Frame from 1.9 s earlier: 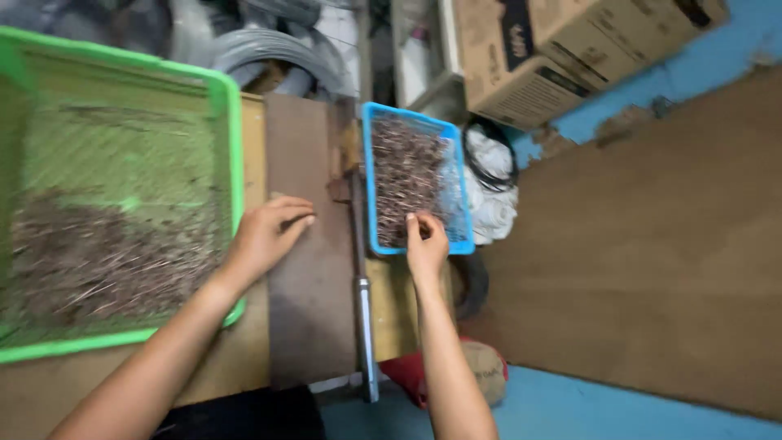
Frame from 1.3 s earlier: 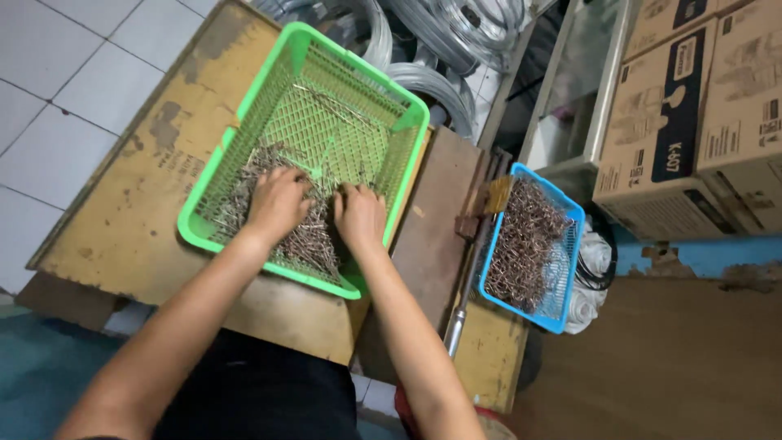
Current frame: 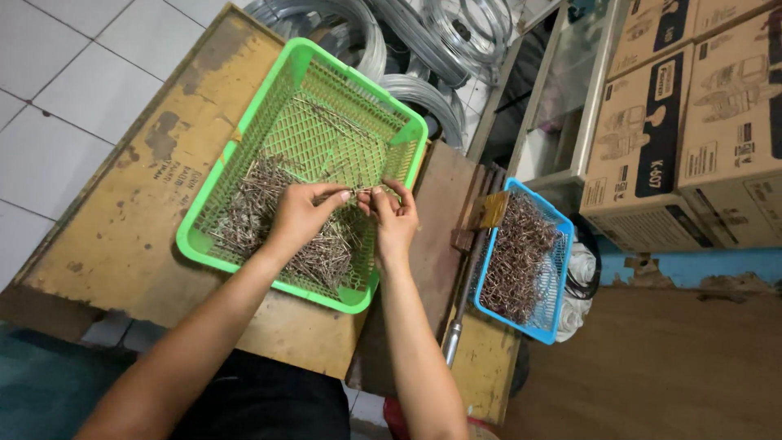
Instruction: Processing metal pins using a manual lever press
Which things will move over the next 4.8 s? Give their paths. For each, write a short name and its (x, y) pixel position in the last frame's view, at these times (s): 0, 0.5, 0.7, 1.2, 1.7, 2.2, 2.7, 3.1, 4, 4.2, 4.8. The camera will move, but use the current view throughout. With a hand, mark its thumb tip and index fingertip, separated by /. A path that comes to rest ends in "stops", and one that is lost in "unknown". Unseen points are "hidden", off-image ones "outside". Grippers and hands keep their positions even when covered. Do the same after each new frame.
steel press lever with shiny handle: (456, 326) (456, 326) (456, 326) (467, 331) (486, 332) (469, 328) (467, 320) (461, 313) (476, 334) (516, 328) (457, 331)
looped copper wire pin: (360, 191) (413, 221) (437, 215) (470, 213) (476, 222) (484, 224) (483, 224) (484, 223) (478, 230) (475, 234) (464, 226)
left hand: (349, 194)/(349, 185) (397, 217)/(398, 210) (419, 212)/(419, 203) (458, 209)/(454, 205) (471, 218)/(469, 219) (479, 218)/(479, 227) (476, 217)/(478, 215) (479, 218)/(486, 187) (471, 228)/(473, 224) (467, 237)/(469, 233) (453, 233)/(448, 227)
right hand: (376, 190)/(386, 181) (428, 225)/(428, 221) (474, 280)/(479, 276) (483, 314)/(464, 319) (501, 325)/(487, 324) (473, 316)/(460, 326) (471, 307)/(446, 330) (466, 308)/(439, 332) (503, 312)/(472, 321) (550, 304)/(502, 310) (463, 316)/(455, 320)

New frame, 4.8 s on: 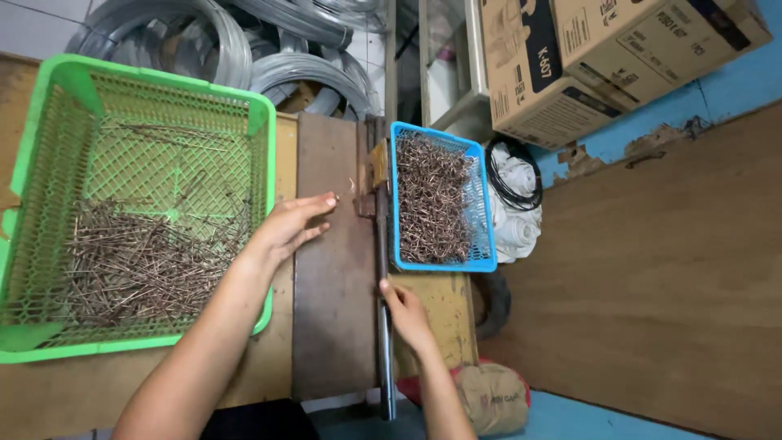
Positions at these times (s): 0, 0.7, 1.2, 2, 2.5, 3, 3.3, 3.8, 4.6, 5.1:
steel press lever with shiny handle: (384, 297) (382, 294) (382, 294) (382, 294) (382, 294) (382, 294) (382, 294) (382, 294) (390, 298) (408, 288)
looped copper wire pin: hidden hidden hidden hidden hidden (188, 241) (191, 239) (246, 228) (343, 182) (363, 180)
left hand: (334, 202)/(334, 197) (418, 217)/(425, 193) (207, 266)/(212, 253) (172, 273)/(166, 255) (162, 257)/(155, 241) (175, 252)/(178, 236) (177, 250)/(182, 236) (216, 238)/(219, 225) (332, 182)/(330, 182) (355, 180)/(354, 182)
right hand: (379, 280)/(381, 286) (456, 229)/(460, 233) (317, 227)/(315, 220) (194, 256)/(200, 243) (203, 223)/(206, 217) (193, 239)/(195, 217) (200, 229)/(199, 208) (293, 231)/(300, 221) (401, 276)/(391, 282) (431, 268)/(407, 281)

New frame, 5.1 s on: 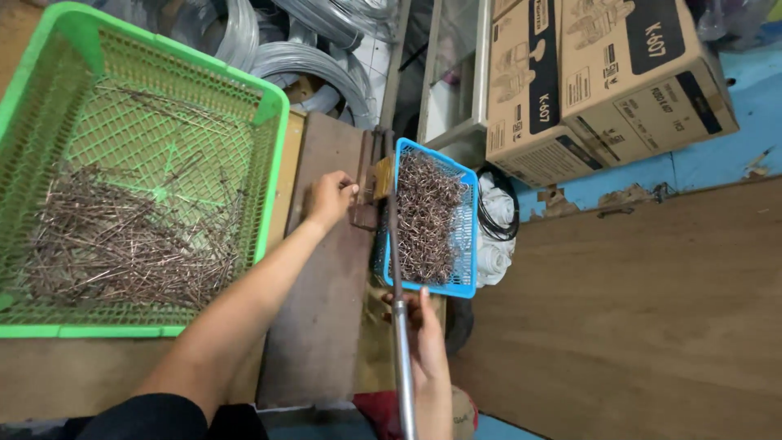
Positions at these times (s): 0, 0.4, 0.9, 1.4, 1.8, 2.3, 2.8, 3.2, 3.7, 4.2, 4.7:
steel press lever with shiny handle: (400, 306) (389, 308) (373, 311) (371, 306) (366, 308) (368, 303) (406, 300) (397, 307) (367, 308) stops
looped copper wire pin: (364, 188) (374, 194) (377, 197) (376, 198) (374, 199) (371, 196) (370, 203) (369, 209) (366, 231) hidden hidden
left hand: (356, 187)/(354, 189) (368, 192)/(366, 194) (370, 194)/(369, 194) (369, 195)/(368, 194) (369, 198)/(365, 194) (368, 196)/(365, 192) (367, 204)/(365, 200) (358, 211)/(354, 208) (356, 233)/(354, 229) (425, 257)/(422, 258) (374, 248)/(373, 242)
right hand: (425, 289)/(399, 299) (405, 292)/(380, 300) (382, 294)/(352, 304) (374, 284)/(353, 321) (371, 291)/(354, 318) (372, 290)/(355, 308) (441, 272)/(392, 284) (432, 278)/(389, 298) (372, 299)/(377, 300) (439, 267)/(446, 268) (416, 247)/(420, 245)

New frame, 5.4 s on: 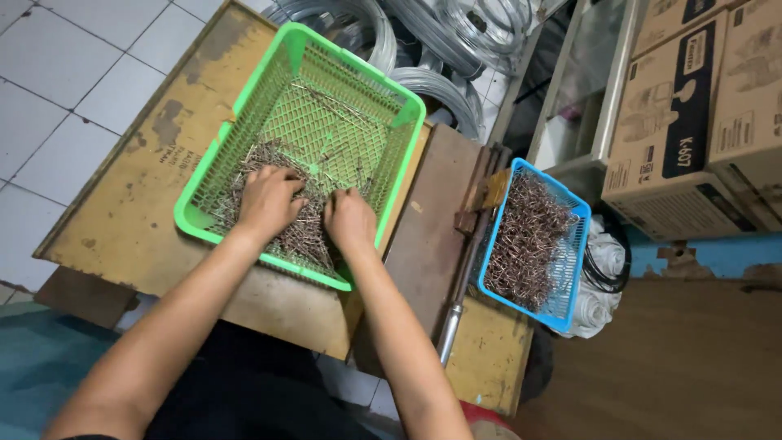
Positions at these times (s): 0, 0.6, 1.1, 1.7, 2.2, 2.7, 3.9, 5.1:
steel press lever with shiny handle: (456, 308) (456, 308) (456, 308) (456, 308) (456, 308) (456, 308) (483, 310) (466, 309)
looped copper wire pin: hidden hidden hidden (343, 187) (395, 217) (450, 220) (473, 198) (483, 205)
left hand: (301, 202)/(303, 189) (302, 194)/(303, 190) (300, 195)/(301, 191) (335, 187)/(336, 174) (383, 217)/(387, 206) (433, 216)/(434, 204) (464, 194)/(462, 190) (477, 199)/(477, 194)
right hand: (329, 203)/(335, 201) (319, 174)/(324, 178) (315, 176)/(322, 180) (357, 188)/(363, 187) (403, 216)/(399, 217) (476, 301)/(474, 305) (513, 304)/(478, 300) (475, 297)/(460, 297)

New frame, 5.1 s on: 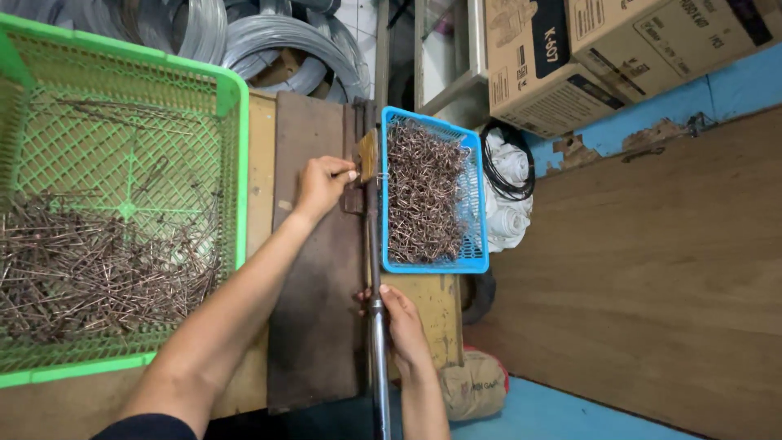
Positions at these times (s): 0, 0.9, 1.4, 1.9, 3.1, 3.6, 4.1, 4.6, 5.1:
steel press lever with shiny handle: (376, 306) (371, 295) (373, 295) (372, 295) (400, 298) (367, 306) (373, 303) stops
looped copper wire pin: (365, 176) (363, 177) (367, 178) (366, 178) (362, 193) (337, 166) hidden hidden hidden
left hand: (356, 173)/(355, 167) (356, 170)/(359, 166) (356, 178)/(358, 173) (358, 180)/(359, 173) (354, 194)/(354, 186) (321, 185)/(319, 170) (401, 246)/(402, 240) (401, 214)/(405, 203) (157, 238)/(155, 231)
right hand: (382, 288)/(367, 294) (370, 277)/(361, 301) (371, 278)/(362, 301) (371, 279)/(363, 302) (427, 261)/(399, 283) (360, 285)/(368, 293) (419, 252)/(426, 251) (433, 216)/(434, 221) (218, 225)/(223, 221)

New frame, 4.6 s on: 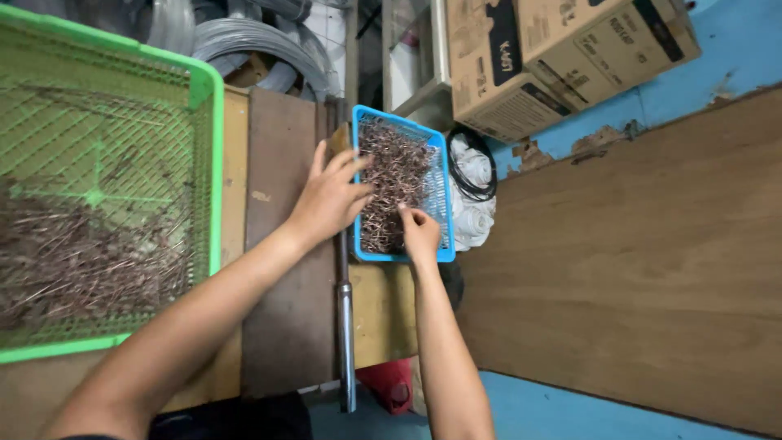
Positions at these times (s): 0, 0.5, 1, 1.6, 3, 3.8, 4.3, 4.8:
looped copper wire pin: hidden hidden hidden (88, 198) (310, 172) (312, 164) (318, 161) (329, 166)
left hand: (368, 199)/(372, 189) (124, 223)/(122, 216) (86, 220)/(80, 210) (69, 200)/(71, 182) (291, 173)/(288, 169) (299, 163)/(289, 165) (307, 160)/(289, 154) (322, 167)/(314, 170)
right hand: (399, 207)/(401, 212) (189, 208)/(194, 203) (139, 180)/(106, 163) (100, 204)/(104, 193) (374, 267)/(355, 281) (388, 264)/(366, 280) (386, 263)/(363, 280) (379, 263)/(356, 281)

